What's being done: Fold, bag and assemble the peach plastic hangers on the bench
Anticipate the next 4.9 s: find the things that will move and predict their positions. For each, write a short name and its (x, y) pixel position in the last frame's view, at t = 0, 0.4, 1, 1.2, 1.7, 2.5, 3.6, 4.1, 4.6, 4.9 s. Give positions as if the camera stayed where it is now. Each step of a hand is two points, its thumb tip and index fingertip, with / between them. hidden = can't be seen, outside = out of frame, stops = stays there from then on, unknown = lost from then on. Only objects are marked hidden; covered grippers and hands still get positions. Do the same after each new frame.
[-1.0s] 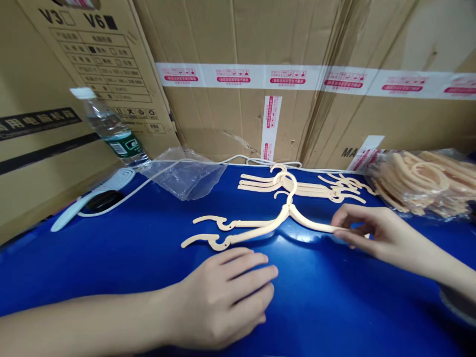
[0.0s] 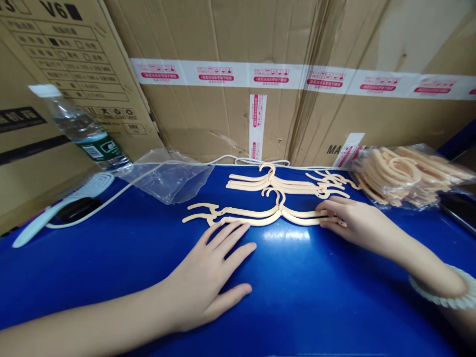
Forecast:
left hand: (245, 285)/(257, 248) (234, 242)/(246, 218) (228, 220)/(236, 212) (227, 219)/(235, 212) (226, 217)/(231, 210) (227, 223)/(233, 218) (239, 256)/(251, 250) (239, 258)/(251, 254) (239, 259)/(251, 259) (239, 260)/(251, 260)
right hand: (323, 219)/(318, 215) (325, 216)/(317, 207) (326, 216)/(322, 215) (326, 217)/(322, 215) (327, 218)/(323, 215) (327, 216)/(323, 215) (317, 221)/(311, 223) (330, 203)/(322, 204) (364, 177)/(355, 170) (363, 184)/(350, 186)

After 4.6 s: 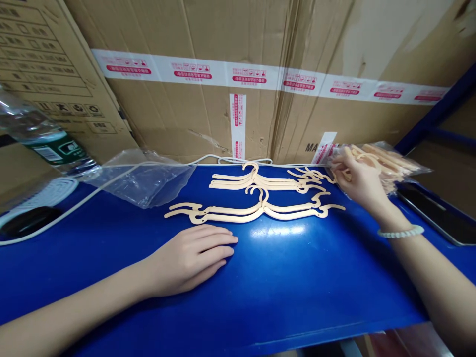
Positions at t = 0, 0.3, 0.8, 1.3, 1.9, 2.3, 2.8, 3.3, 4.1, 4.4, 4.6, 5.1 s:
peach plastic hanger: (253, 183) (253, 183) (253, 183) (253, 183) (253, 183) (253, 183) (254, 182) (257, 173) (273, 187) (272, 190) (270, 193) (262, 198)
peach hanger end piece: hidden hidden hidden hidden (337, 171) (242, 234) (205, 211) (169, 222) (183, 194) (184, 195) (184, 195) (176, 195)
left hand: (222, 256)/(235, 255) (222, 257)/(235, 255) (222, 259)/(234, 256) (222, 258)/(234, 257) (232, 280)/(248, 276) (242, 284)/(256, 233) (224, 223)/(192, 225) (216, 218)/(212, 212) (197, 196)/(193, 205) (202, 199)/(194, 207) (204, 199)/(195, 207) (198, 203)/(184, 205)
right hand: (336, 171)/(329, 165) (336, 177)/(326, 180) (333, 178)/(326, 177) (334, 179)/(327, 177) (336, 165)/(336, 169) (262, 229)/(262, 233) (293, 190)/(287, 185) (294, 188)/(296, 188) (304, 198)/(305, 194) (303, 198)/(305, 193) (303, 198)/(305, 193) (297, 206)/(299, 201)

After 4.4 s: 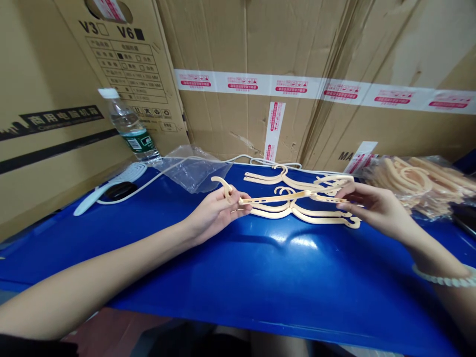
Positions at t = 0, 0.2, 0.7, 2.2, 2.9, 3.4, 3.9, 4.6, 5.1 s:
peach plastic hanger: (305, 193) (303, 196) (295, 200) (293, 217) stops
peach hanger end piece: (226, 188) (225, 188) (218, 188) (225, 215) (230, 208) stops
left hand: (247, 192)/(237, 198) (246, 193)/(237, 198) (239, 196)/(229, 196) (263, 271)/(273, 250) stops
right hand: (336, 205)/(338, 202) (336, 206)/(337, 202) (329, 213)/(330, 208) (339, 228)/(340, 230) (340, 219)/(342, 220) (354, 208)/(344, 206) (362, 212)/(334, 207) (350, 225)/(329, 207) (350, 221)/(330, 210)

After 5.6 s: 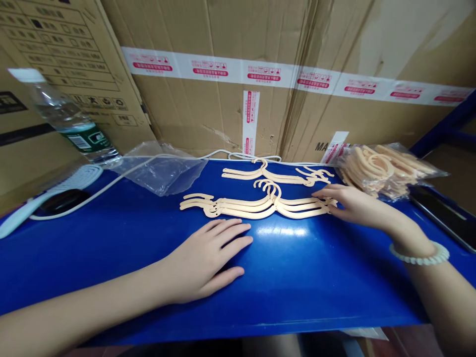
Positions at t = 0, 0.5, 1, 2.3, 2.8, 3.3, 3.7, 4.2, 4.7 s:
peach hanger end piece: (321, 174) (321, 174) (321, 174) (321, 174) (324, 177) (318, 167) (248, 220) (235, 214) (222, 211)
right hand: (327, 202)/(310, 197) (323, 199)/(308, 199) (330, 194)/(317, 196) (340, 185)/(326, 178) (337, 181)/(329, 181) (328, 170)/(327, 170) (268, 224)/(272, 222) (270, 221)/(266, 220) (300, 185)/(294, 182)

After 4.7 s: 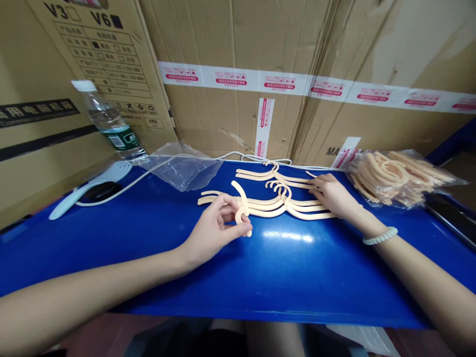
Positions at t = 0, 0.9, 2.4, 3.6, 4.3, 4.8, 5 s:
peach plastic hanger: (274, 177) (300, 180) (287, 182) (287, 218) (287, 213) (288, 208) (288, 207)
peach hanger end piece: (242, 205) (214, 185) (202, 185) (205, 220) (216, 210) (222, 203) (222, 202)
left hand: (254, 224)/(236, 211) (238, 188)/(233, 191) (234, 188)/(220, 195) (253, 245)/(259, 237) (252, 248)/(259, 226) (251, 249)/(261, 217) (250, 247)/(260, 218)
right hand: (310, 189)/(304, 186) (327, 193)/(329, 191) (324, 199)/(325, 195) (332, 226)/(334, 223) (328, 216)/(332, 218) (328, 211)/(333, 212) (330, 210)/(336, 212)

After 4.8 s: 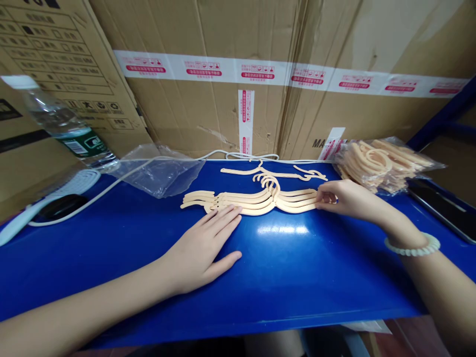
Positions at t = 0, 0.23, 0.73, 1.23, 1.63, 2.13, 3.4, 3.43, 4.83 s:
left hand: (238, 253)/(246, 218) (237, 251)/(246, 219) (237, 255)/(254, 240) stops
right hand: (317, 204)/(321, 205) (318, 204)/(324, 205) (314, 242)/(310, 235) (315, 241)/(310, 234) (314, 241)/(312, 235) (312, 241)/(313, 235) (312, 239)/(315, 236) (313, 238)/(316, 236) (312, 221)/(317, 222)

